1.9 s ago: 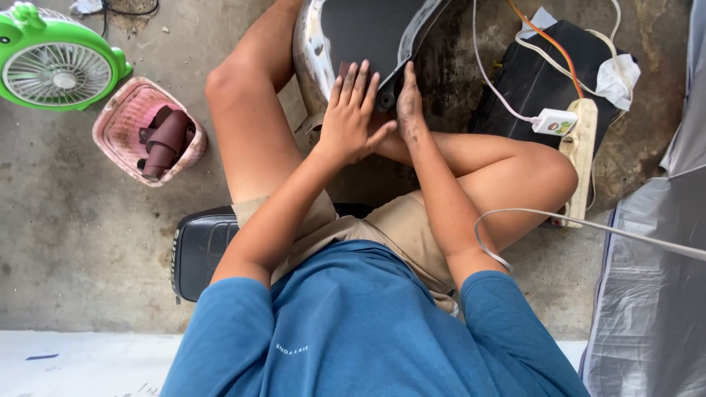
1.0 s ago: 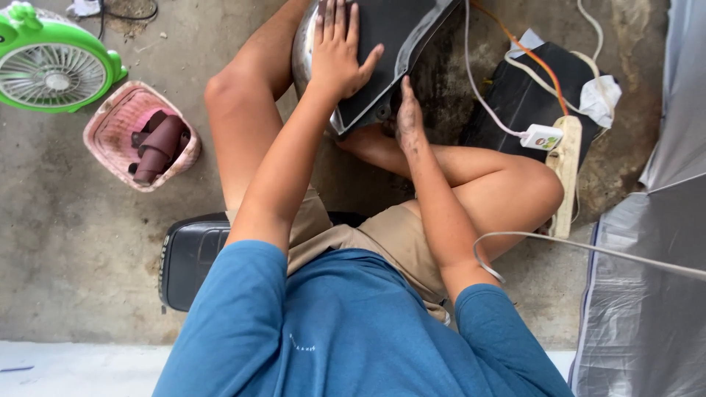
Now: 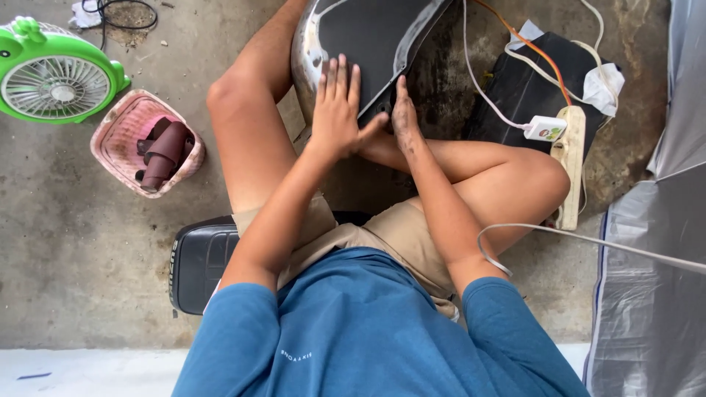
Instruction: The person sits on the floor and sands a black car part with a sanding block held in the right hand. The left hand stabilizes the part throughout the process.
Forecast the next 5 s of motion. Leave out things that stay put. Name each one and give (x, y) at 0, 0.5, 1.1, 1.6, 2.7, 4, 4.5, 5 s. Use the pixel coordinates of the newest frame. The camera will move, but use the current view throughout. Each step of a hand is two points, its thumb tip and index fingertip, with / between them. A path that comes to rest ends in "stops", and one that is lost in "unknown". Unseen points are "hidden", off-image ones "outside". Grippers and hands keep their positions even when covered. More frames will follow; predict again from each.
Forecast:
black vehicle body part: (366, 46) (365, 50) (365, 53) (366, 60) (378, 66) (349, 73) (351, 68) (358, 67)
reddish-brown sanding block: (335, 73) (329, 73) (324, 51) hidden hidden hidden hidden (342, 82)
left hand: (385, 112)/(354, 61) (383, 109)/(347, 61) (379, 87)/(343, 42) (385, 59)/(339, 20) unknown

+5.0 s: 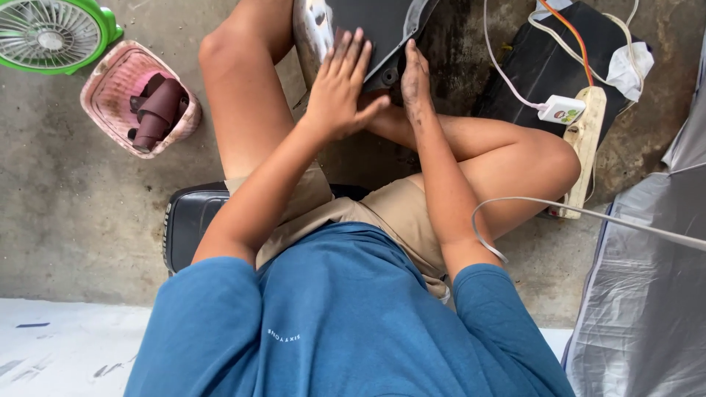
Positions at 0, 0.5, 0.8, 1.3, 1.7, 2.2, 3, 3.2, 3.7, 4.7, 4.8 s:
black vehicle body part: (364, 28) (370, 18) (383, 8) (377, 5) (383, 10) (383, 12) (380, 17) (373, 25) (376, 35) (376, 15) (376, 11)
reddish-brown sanding block: (345, 43) (348, 34) (350, 35) (354, 36) (339, 3) (338, 17) (338, 38) (338, 43) (338, 44) (339, 46) (355, 45)
left hand: (389, 99)/(369, 42) (399, 89)/(367, 29) (379, 13)/outside (395, 93)/(375, 34) (389, 53)/outside (384, 15)/outside (385, 26)/outside (389, 100)/(355, 37) (372, 42)/outside (397, 106)/(359, 41) (402, 104)/(377, 38)
right hand: (411, 38)/(398, 35) (414, 39)/(407, 39) (416, 41)/(403, 42) (417, 42)/(410, 41) (418, 41)/(411, 42) (417, 42)/(407, 42) (417, 41)/(396, 41) (419, 39)/(411, 42) (421, 43)/(408, 43) (423, 41)/(417, 42) (422, 41)/(415, 42)

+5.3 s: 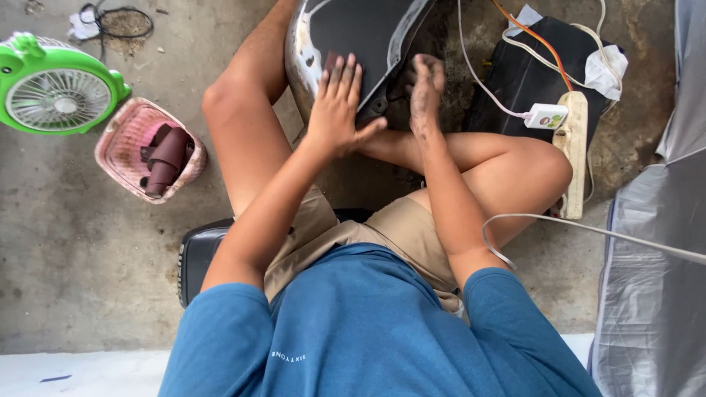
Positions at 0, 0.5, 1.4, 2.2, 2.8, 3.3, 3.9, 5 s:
black vehicle body part: (355, 44) (355, 38) (347, 39) (355, 23) (356, 19) (356, 16) (355, 25) (359, 18)
reddish-brown sanding block: (336, 66) (348, 75) (350, 92) (383, 27) (388, 19) (378, 36) (381, 33) (374, 45)
left hand: (386, 121)/(358, 65) (292, 68)/(295, 42) (303, 79)/(305, 62) (312, 88)/(300, 68) (313, 90)/(304, 71) stops
right hand: (418, 58)/(417, 58) (316, 128)/(332, 81) (311, 144)/(336, 100) (340, 53)/(370, 24) (349, 38)/(377, 13) (334, 69)/(364, 36) (339, 65)/(365, 34) (338, 80)/(357, 42)

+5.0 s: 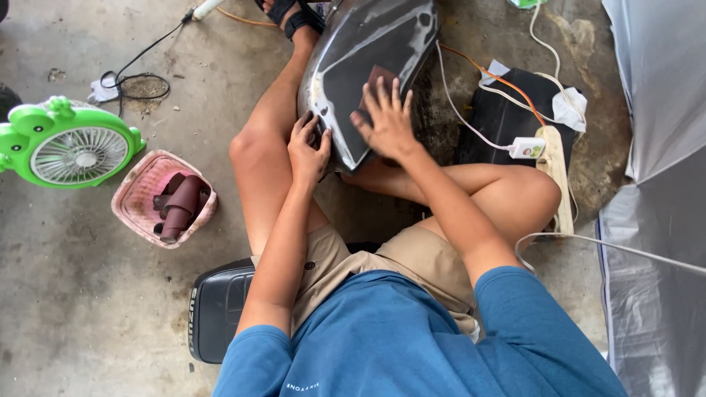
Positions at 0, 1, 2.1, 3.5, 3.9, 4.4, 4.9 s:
black vehicle body part: (364, 68) (358, 86) (361, 75) stops
reddish-brown sanding block: (379, 88) (372, 110) (376, 104) (380, 103) (379, 100) (375, 110) (365, 128)
right hand: (350, 118)/(364, 87) (344, 150)/(360, 109) (347, 135)/(366, 98) (349, 133)/(370, 98) (354, 121)/(372, 90) (345, 139)/(366, 105) (333, 167)/(351, 125)

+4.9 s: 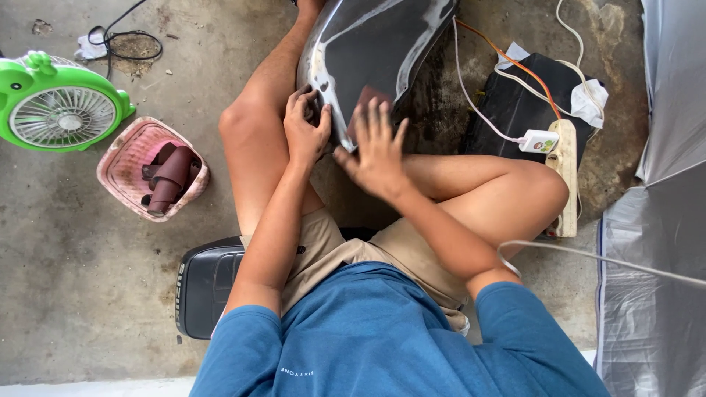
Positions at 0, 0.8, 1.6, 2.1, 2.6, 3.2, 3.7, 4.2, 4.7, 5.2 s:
reddish-brown sanding block: (371, 110) (383, 91) (391, 83) (392, 86) (377, 99) (366, 118) (376, 100) (385, 88) (385, 87) (378, 96)
right hand: (334, 151)/(356, 107) (349, 119)/(373, 84) (363, 105)/(385, 74) (359, 110)/(385, 79) (342, 131)/(368, 92) (336, 153)/(352, 112) (344, 133)/(363, 95) (354, 113)/(376, 78) (354, 112)/(376, 79) (346, 123)/(369, 86)

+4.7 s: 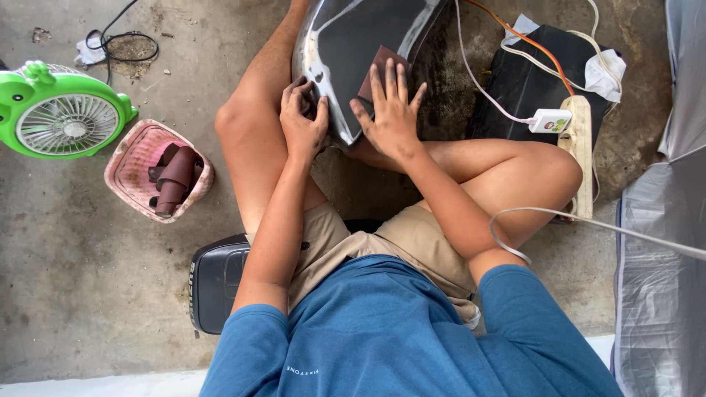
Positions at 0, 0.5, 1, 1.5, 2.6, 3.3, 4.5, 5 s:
reddish-brown sanding block: (383, 73) (377, 82) (370, 98) (362, 111) (386, 73) (367, 104) (363, 114) (368, 102)
right hand: (352, 101)/(374, 64) (344, 114)/(367, 73) (336, 134)/(358, 91) (332, 153)/(349, 108) (355, 101)/(377, 64) (337, 144)/(351, 100) (330, 157)/(350, 110) (337, 139)/(357, 94)

